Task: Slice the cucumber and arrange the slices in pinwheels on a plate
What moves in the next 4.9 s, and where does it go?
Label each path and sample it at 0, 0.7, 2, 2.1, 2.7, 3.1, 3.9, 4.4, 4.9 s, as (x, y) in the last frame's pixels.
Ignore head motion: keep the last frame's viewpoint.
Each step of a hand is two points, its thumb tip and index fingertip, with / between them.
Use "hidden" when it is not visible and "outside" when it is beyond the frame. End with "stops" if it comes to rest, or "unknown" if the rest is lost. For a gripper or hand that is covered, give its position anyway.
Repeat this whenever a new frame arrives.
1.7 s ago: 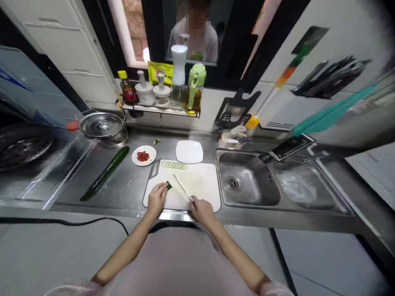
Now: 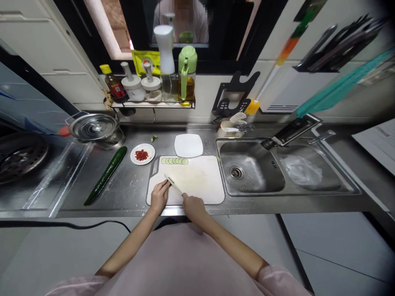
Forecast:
kitchen knife: (178, 188) (177, 186) (177, 185) (176, 184) (176, 184) (176, 185) (187, 189) (194, 189) (201, 187)
thin cucumber slice: hidden hidden hidden hidden hidden hidden (181, 182) (188, 183) (190, 176)
left hand: (167, 187)/(171, 182) (167, 186)/(171, 182) (167, 186)/(171, 181) (167, 186)/(171, 181) (167, 186)/(171, 181) (167, 186)/(171, 181) (169, 185)/(171, 180) (187, 186)/(187, 183) (188, 174)/(188, 176)
right hand: (186, 200)/(185, 200) (185, 198)/(183, 198) (184, 195)/(182, 195) (184, 194)/(182, 195) (184, 194)/(182, 193) (184, 194)/(182, 193) (193, 198)/(193, 196) (200, 198)/(200, 195) (208, 197)/(208, 195)

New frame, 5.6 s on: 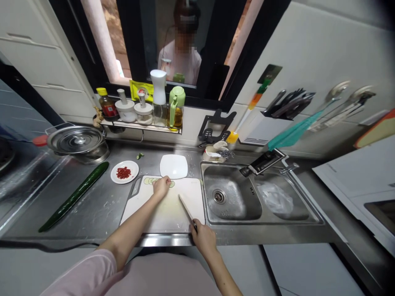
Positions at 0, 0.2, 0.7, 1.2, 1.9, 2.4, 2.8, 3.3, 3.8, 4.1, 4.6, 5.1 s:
short cucumber piece: hidden hidden hidden hidden (142, 201) (140, 187) (140, 187) (136, 184) (134, 188) stops
left hand: (169, 181)/(170, 182) (169, 181)/(170, 182) (169, 180)/(169, 182) (161, 198)/(161, 196) (143, 203)/(142, 193) (139, 189)/(137, 181) (140, 189)/(137, 182) (135, 187)/(132, 181) (154, 191)/(154, 186) (165, 188)/(165, 185) (170, 183)/(168, 181) (169, 184)/(169, 182)

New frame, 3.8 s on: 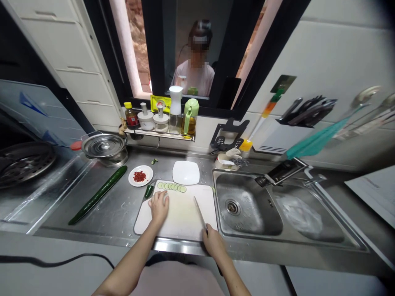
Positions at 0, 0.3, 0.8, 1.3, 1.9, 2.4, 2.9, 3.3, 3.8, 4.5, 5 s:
kitchen knife: (201, 216) (200, 216) (201, 216) (201, 216) (201, 216) (200, 216) (199, 215) (185, 221) (183, 223) (183, 223) (181, 220)
thin cucumber slice: (183, 189) (183, 189) (183, 189) (183, 189) (180, 203) (171, 205) stops
left hand: (166, 196)/(166, 191) (177, 194)/(177, 191) (182, 189)/(180, 187) (181, 190)/(181, 188) (178, 201)/(178, 199) (166, 203)/(169, 199) (165, 202)/(167, 201) (169, 204)/(167, 201) (169, 205)/(167, 201) (166, 203)/(167, 201) (166, 203)/(167, 201)
right hand: (205, 229)/(205, 227) (205, 230)/(204, 226) (205, 230)/(204, 228) (205, 230)/(204, 229) (205, 230)/(205, 227) (205, 230)/(204, 228) (204, 228)/(204, 227) (193, 234)/(194, 235) (191, 235)/(191, 235) stops

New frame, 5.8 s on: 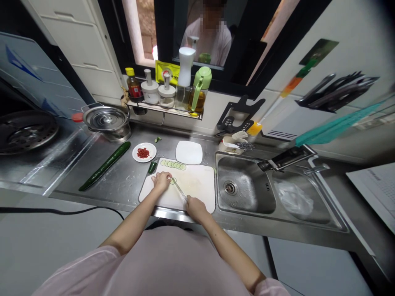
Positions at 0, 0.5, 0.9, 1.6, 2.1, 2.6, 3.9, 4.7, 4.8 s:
kitchen knife: (181, 192) (181, 192) (181, 192) (184, 197) (189, 197) (189, 195) (200, 195) (197, 195) (193, 195)
thin cucumber slice: (173, 181) (172, 181) (172, 181) (174, 181) (173, 181) (162, 171) stops
thin cucumber slice: (183, 167) (183, 167) (183, 167) (183, 167) (183, 167) (183, 167) (183, 167) (178, 176) (176, 177)
left hand: (169, 179)/(171, 178) (172, 180)/(171, 178) (172, 180)/(171, 178) (171, 181)/(171, 178) (169, 180)/(171, 180) (158, 171)/(161, 170) (182, 167)/(182, 165) (176, 174)/(177, 173) (175, 175)/(176, 174)
right hand: (189, 202)/(187, 202) (189, 203)/(187, 203) (189, 203)/(187, 202) (192, 208)/(190, 207) (195, 208)/(195, 209) (194, 205)/(195, 206) (205, 207)/(204, 209) (201, 206)/(200, 207) (199, 206)/(199, 208)

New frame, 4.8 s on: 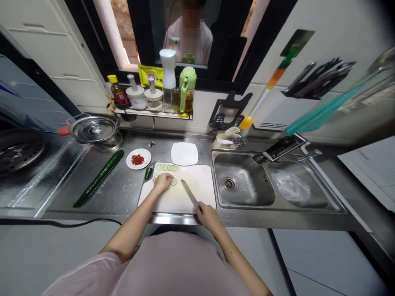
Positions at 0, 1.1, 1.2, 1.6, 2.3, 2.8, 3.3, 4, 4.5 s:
kitchen knife: (192, 197) (183, 199) (183, 199) (182, 197) (180, 195) stops
right hand: (199, 207)/(199, 209) (192, 209)/(190, 210) (192, 210)/(190, 210) (191, 208)/(189, 208) (189, 206)/(187, 206) stops

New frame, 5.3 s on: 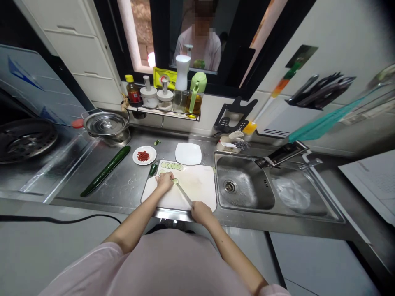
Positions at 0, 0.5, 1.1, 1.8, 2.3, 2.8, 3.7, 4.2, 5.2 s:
kitchen knife: (186, 197) (191, 202) (191, 201) (195, 195) (201, 197) (200, 197) (192, 196) (189, 197) (187, 193)
thin cucumber slice: (175, 181) (168, 180) (163, 173) stops
thin cucumber slice: (180, 167) (180, 167) (180, 167) (180, 167) (180, 167) (180, 168) (177, 181) stops
left hand: (172, 182)/(173, 179) (165, 180)/(166, 178) (159, 174)/(160, 172) (166, 173)/(167, 170) (178, 168)/(179, 165) (181, 168)/(179, 166) (174, 180)/(175, 178) stops
right hand: (195, 208)/(193, 208) (199, 212)/(197, 215) (198, 210)/(196, 213) (200, 206)/(199, 209) (206, 208)/(204, 211) (205, 208)/(203, 210) (199, 206)/(198, 208) (195, 208)/(195, 210) (195, 204)/(192, 204)

